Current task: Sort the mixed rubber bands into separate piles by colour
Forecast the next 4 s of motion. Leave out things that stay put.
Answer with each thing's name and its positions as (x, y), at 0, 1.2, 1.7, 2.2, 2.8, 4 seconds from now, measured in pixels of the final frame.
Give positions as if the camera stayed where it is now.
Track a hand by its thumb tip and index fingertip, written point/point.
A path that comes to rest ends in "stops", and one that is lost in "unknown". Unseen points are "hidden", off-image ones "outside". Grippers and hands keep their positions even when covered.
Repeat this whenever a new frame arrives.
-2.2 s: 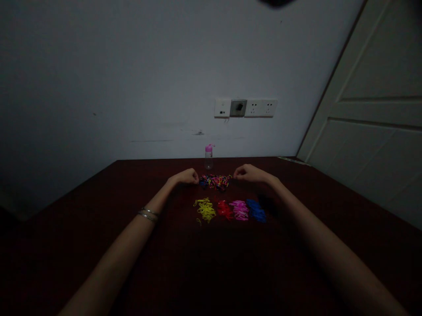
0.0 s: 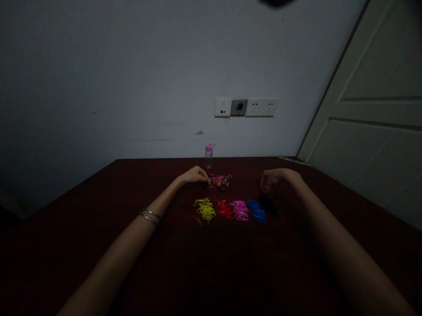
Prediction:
left hand: (207, 181)/(208, 182) (203, 185)/(204, 186) (204, 184)/(204, 184) (202, 184)/(202, 185) (216, 175)/(217, 176) (219, 186)/(218, 187)
right hand: (265, 191)/(263, 191) (242, 183)/(236, 184) (242, 182)/(237, 184) unknown

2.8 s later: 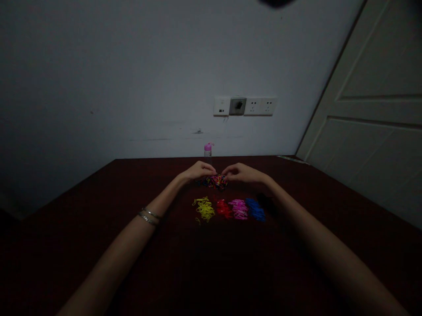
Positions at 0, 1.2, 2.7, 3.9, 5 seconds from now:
left hand: (215, 174)/(216, 175) (217, 185)/(217, 186) (211, 188)/(214, 189) (254, 186)/(256, 186) (198, 165)/(201, 173)
right hand: (227, 179)/(222, 179) (251, 184)/(254, 188) (226, 188)/(224, 191) (269, 185)/(267, 186) (237, 183)/(229, 181)

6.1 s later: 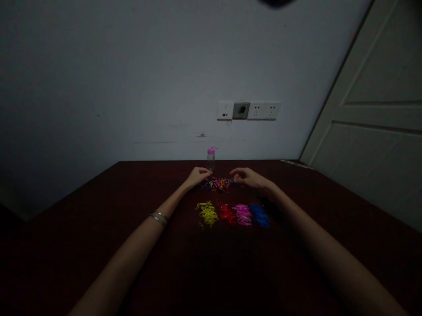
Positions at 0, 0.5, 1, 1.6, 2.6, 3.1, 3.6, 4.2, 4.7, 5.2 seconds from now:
blue rubber band: hidden (228, 184) (246, 193) hidden hidden hidden hidden hidden hidden hidden
yellow rubber band: hidden hidden (216, 184) (198, 201) hidden hidden hidden hidden hidden hidden
pink rubber band: hidden hidden hidden hidden hidden hidden (230, 187) (243, 183) (245, 199) hidden
left hand: (212, 174)/(212, 176) (226, 182)/(226, 183) (217, 183)/(217, 184) (198, 201)/(197, 201) (203, 188)/(202, 191) (209, 187)/(211, 189) (211, 188)/(213, 190) (216, 194)/(214, 192) (213, 192)/(215, 194) (216, 190)/(217, 191)
right hand: (236, 182)/(230, 177) (235, 183)/(226, 177) (255, 190)/(244, 189) (260, 200)/(253, 198) (262, 195)/(259, 197) (232, 191)/(236, 191) (230, 191)/(231, 191) (248, 186)/(247, 187) (249, 200)/(244, 197) (247, 193)/(242, 192)

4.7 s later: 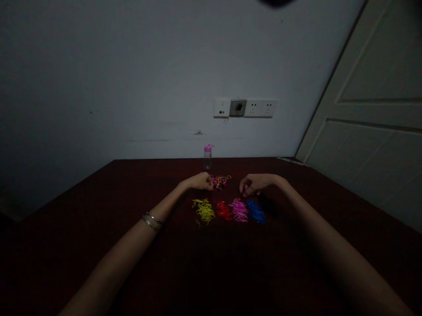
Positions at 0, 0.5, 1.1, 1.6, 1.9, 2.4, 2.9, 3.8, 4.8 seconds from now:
red rubber band: hidden hidden hidden hidden (215, 185) (215, 197) hidden hidden hidden
pink rubber band: hidden hidden hidden hidden (227, 184) (234, 185) (243, 198) (241, 203) (242, 202)
right hand: (246, 197)/(241, 195) (243, 190)/(239, 189) (225, 189)/(225, 188) (225, 187)/(226, 187) (228, 185)/(228, 187) (235, 184)/(235, 187) (245, 199)/(243, 200) (245, 206)/(242, 204) (246, 205)/(242, 203)

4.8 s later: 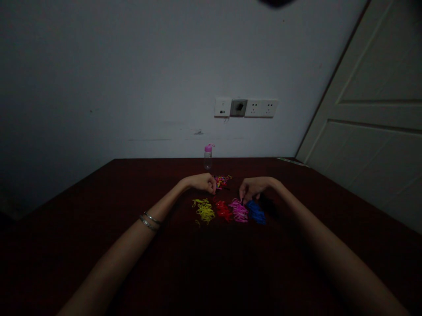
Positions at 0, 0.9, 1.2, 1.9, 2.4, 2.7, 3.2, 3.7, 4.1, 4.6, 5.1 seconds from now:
pink rubber band: hidden hidden hidden hidden hidden hidden hidden hidden (216, 185) (235, 198) hidden
left hand: (213, 195)/(214, 195) (219, 192)/(219, 191) (240, 189)/(241, 189) (216, 168)/(218, 167) (194, 172)/(196, 170) (194, 171)/(196, 170) (203, 173)/(204, 174) (213, 189)/(216, 190) (214, 186)/(215, 187) (231, 198)/(232, 199) (204, 168)/(205, 175)
right hand: (246, 205)/(242, 203) (251, 197)/(248, 198) (268, 190)/(266, 191) (252, 184)/(247, 183) (230, 188)/(224, 184) (240, 183)/(234, 182) (260, 187)/(253, 187) (253, 189)/(249, 190) (253, 190)/(249, 190) (253, 190)/(249, 192) (248, 184)/(243, 186)

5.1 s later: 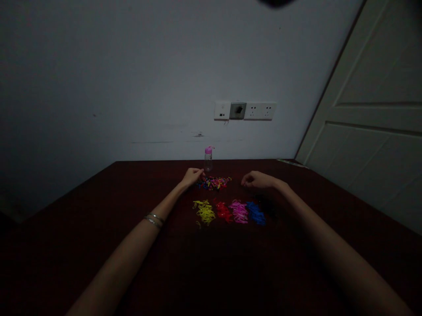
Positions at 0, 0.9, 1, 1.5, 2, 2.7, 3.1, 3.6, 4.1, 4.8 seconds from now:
pile of black rubber bands: (267, 207) (267, 207) (267, 207) (263, 198) (266, 200) hidden hidden hidden (271, 211) (272, 206)
right hand: (249, 186)/(244, 187) (252, 198)/(247, 202) (253, 193)/(246, 196) (253, 196)/(252, 193) (259, 195)/(257, 195) (255, 201)/(252, 196) (251, 214)/(247, 204) (253, 212)/(249, 205) (257, 202)/(253, 200) (266, 207)/(265, 206)

